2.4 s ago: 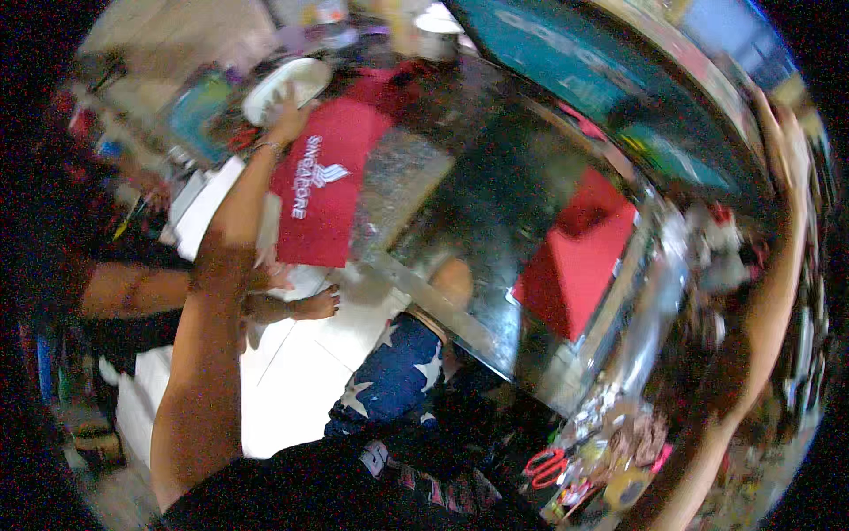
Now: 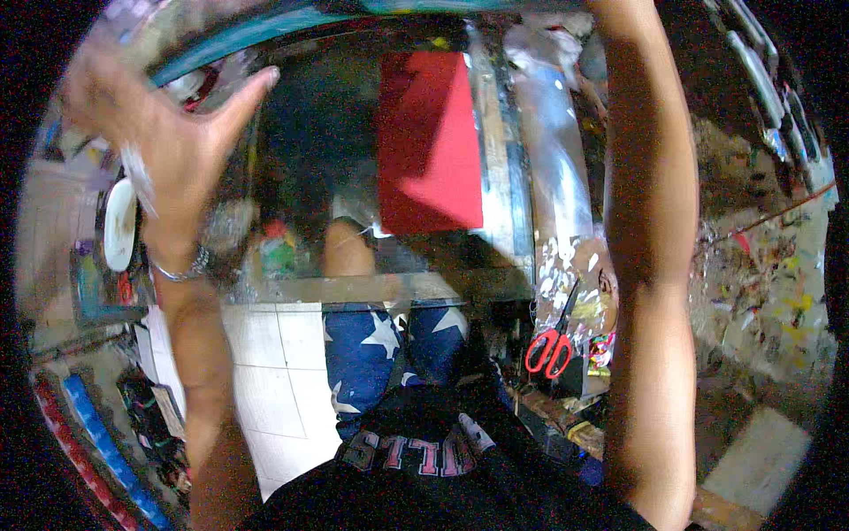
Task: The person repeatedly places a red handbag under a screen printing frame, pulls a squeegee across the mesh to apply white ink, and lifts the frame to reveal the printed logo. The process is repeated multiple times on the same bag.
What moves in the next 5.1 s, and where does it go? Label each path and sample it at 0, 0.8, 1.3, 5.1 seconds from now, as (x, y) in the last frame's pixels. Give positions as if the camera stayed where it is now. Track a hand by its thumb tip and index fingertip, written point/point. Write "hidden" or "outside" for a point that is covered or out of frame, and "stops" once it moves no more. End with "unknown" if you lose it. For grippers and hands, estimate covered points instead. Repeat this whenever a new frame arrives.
screen printing frame with teal mesh: (312, 20) (339, 143) (337, 141) hidden
wooden squeegee: hidden (417, 167) (420, 200) hidden
red fabric bag: (430, 143) hidden hidden (152, 260)
left hand: (285, 81)/(184, 13) (351, 251)/(332, 225) (354, 253)/(333, 229) (215, 250)/(194, 238)
right hand: outside (437, 169)/(440, 156) (439, 193)/(432, 178) unknown

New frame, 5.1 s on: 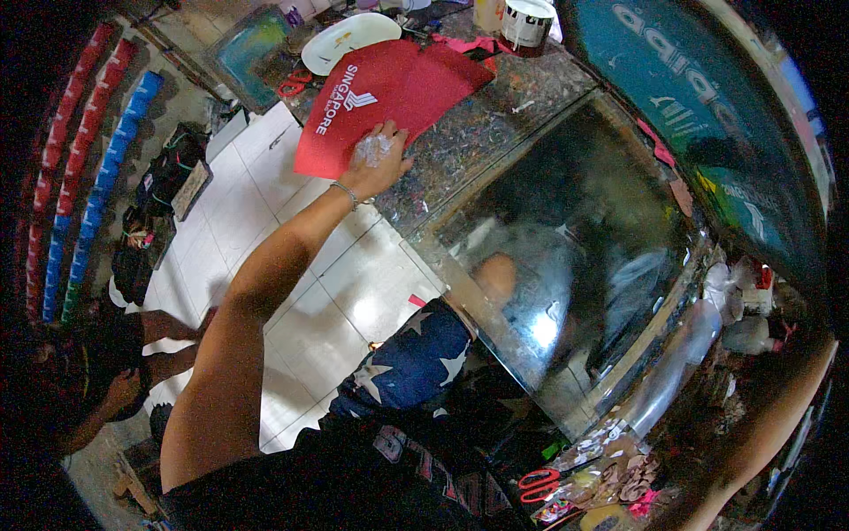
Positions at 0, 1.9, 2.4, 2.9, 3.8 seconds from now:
screen printing frame with teal mesh: hidden (706, 131) (721, 157) (738, 192) (720, 149)
red fabric bag: hidden (502, 193) (523, 229) (514, 220) (561, 235)
left hand: (406, 159)/(401, 130) (520, 259)/(517, 251) (462, 249)/(440, 216) (459, 255)/(446, 231) (497, 243)/(508, 228)

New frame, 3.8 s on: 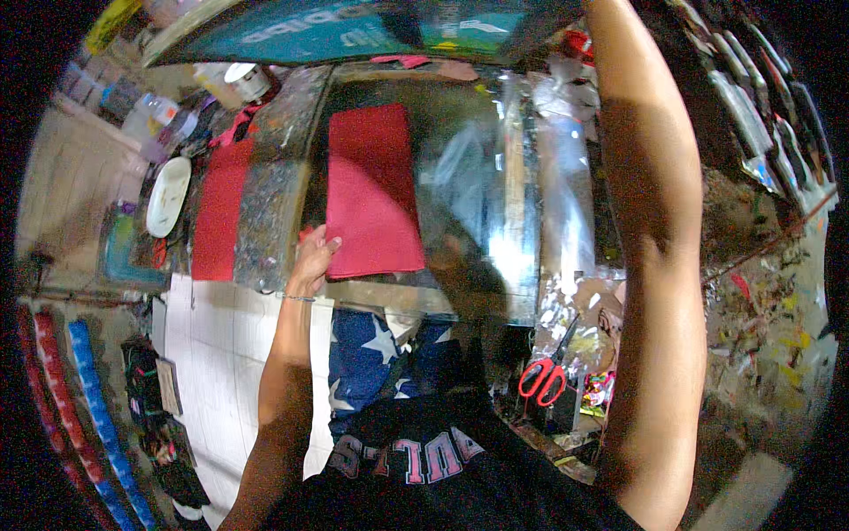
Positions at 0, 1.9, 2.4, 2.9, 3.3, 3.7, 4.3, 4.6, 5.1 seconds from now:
screen printing frame with teal mesh: (371, 27) hidden hidden (373, 32) (372, 151) (380, 161) stops
wooden squeegee: hidden hidden hidden hidden (439, 208) (444, 184) (450, 223) (451, 117) (455, 78)
red fabric bag: (373, 192) hidden (455, 174) (454, 159) hidden hidden hidden hidden hidden

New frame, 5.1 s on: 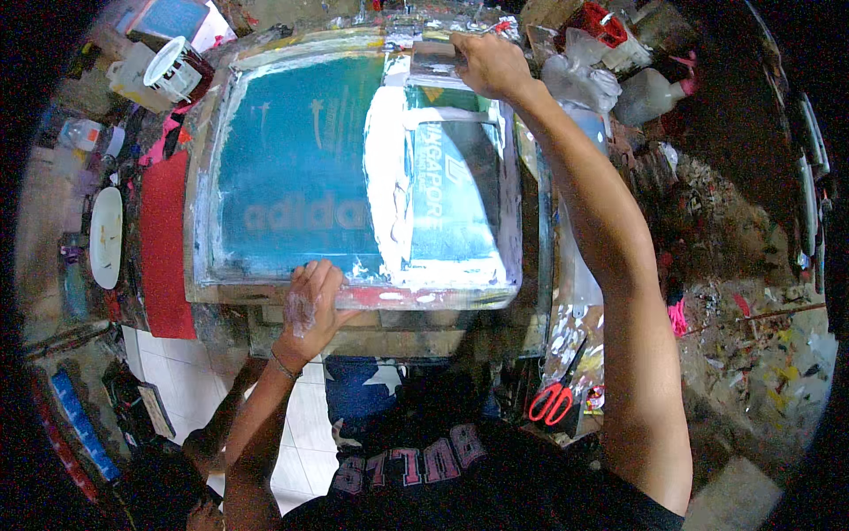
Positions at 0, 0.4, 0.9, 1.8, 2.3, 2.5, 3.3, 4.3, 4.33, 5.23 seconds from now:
wooden squeegee: (444, 50) (455, 115) (454, 229) (429, 41) (429, 228) (442, 232) (436, 251) (437, 293) (438, 292) (448, 301)
left hand: (355, 308)/(338, 284) (361, 301)/(343, 276) (369, 291)/(348, 261) (359, 302)/(342, 274) (360, 297)/(340, 269) (361, 296)/(340, 269) (361, 297)/(341, 271) (359, 302)/(340, 277) (358, 301)/(339, 277) (341, 313)/(329, 294)
right hand: (461, 59)/(453, 49) (477, 119)/(477, 112) (486, 223)/(486, 210) (446, 57)/(447, 41) (456, 213)/(446, 197) (472, 225)/(467, 210) (460, 240)/(454, 221) (461, 280)/(452, 257) (461, 282)/(453, 259) (665, 43)/(663, 35)

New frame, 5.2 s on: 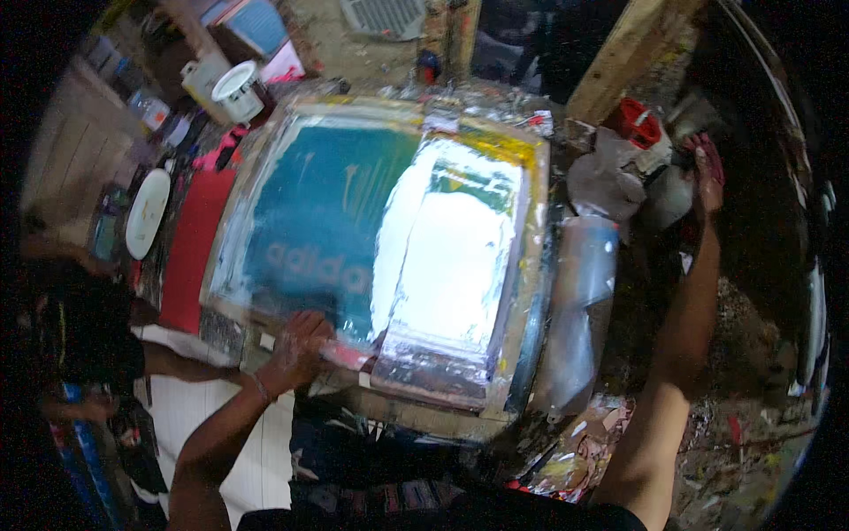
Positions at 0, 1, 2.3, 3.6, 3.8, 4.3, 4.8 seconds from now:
screen printing frame with teal mesh: (385, 246) (360, 231) (382, 237) (365, 230) (364, 234) stops
wooden squeegee: (427, 382) (427, 382) (427, 382) (466, 147) (459, 167) (447, 225) (463, 228)
spray bottle with pink trigger: (674, 192) (533, 460) (675, 211) (675, 218) stops
left hand: (331, 360)/(324, 341) (356, 344)/(340, 319) (335, 358)/(323, 334) (349, 357)/(341, 328) stops
right hand: (698, 143)/(699, 133) (524, 402)/(534, 379) (714, 209)/(714, 202) (479, 163)/(486, 148) (473, 184)/(486, 167) (470, 224)/(475, 214) (481, 241)/(494, 233)

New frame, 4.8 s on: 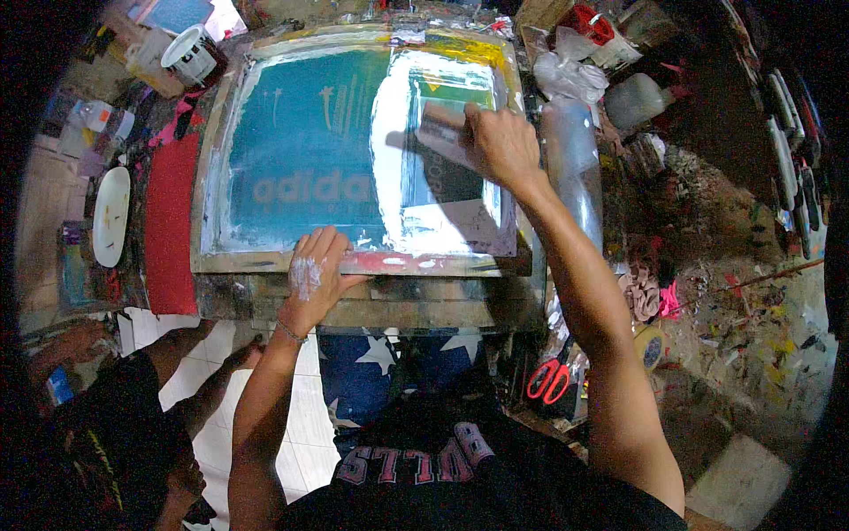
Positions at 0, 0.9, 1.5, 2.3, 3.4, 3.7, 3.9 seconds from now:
screen printing frame with teal mesh: (356, 153) (356, 150) (355, 148) (355, 145) hidden hidden outside
wooden squeegee: (454, 119) (447, 188) (444, 91) (441, 225) hidden hidden hidden
red fabric bag: hidden hidden hidden hidden (444, 166) (444, 161) (394, 131)
left hand: (360, 279)/(346, 250) (365, 269)/(346, 242) (360, 277)/(344, 248) (362, 265)/(344, 240) (411, 96)/(411, 72) (404, 97)/(405, 82) (318, 115)/(315, 93)
right hand: (468, 133)/(478, 125) (470, 193)/(476, 180) (457, 102)/(458, 87) (455, 220)/(459, 211) unknown

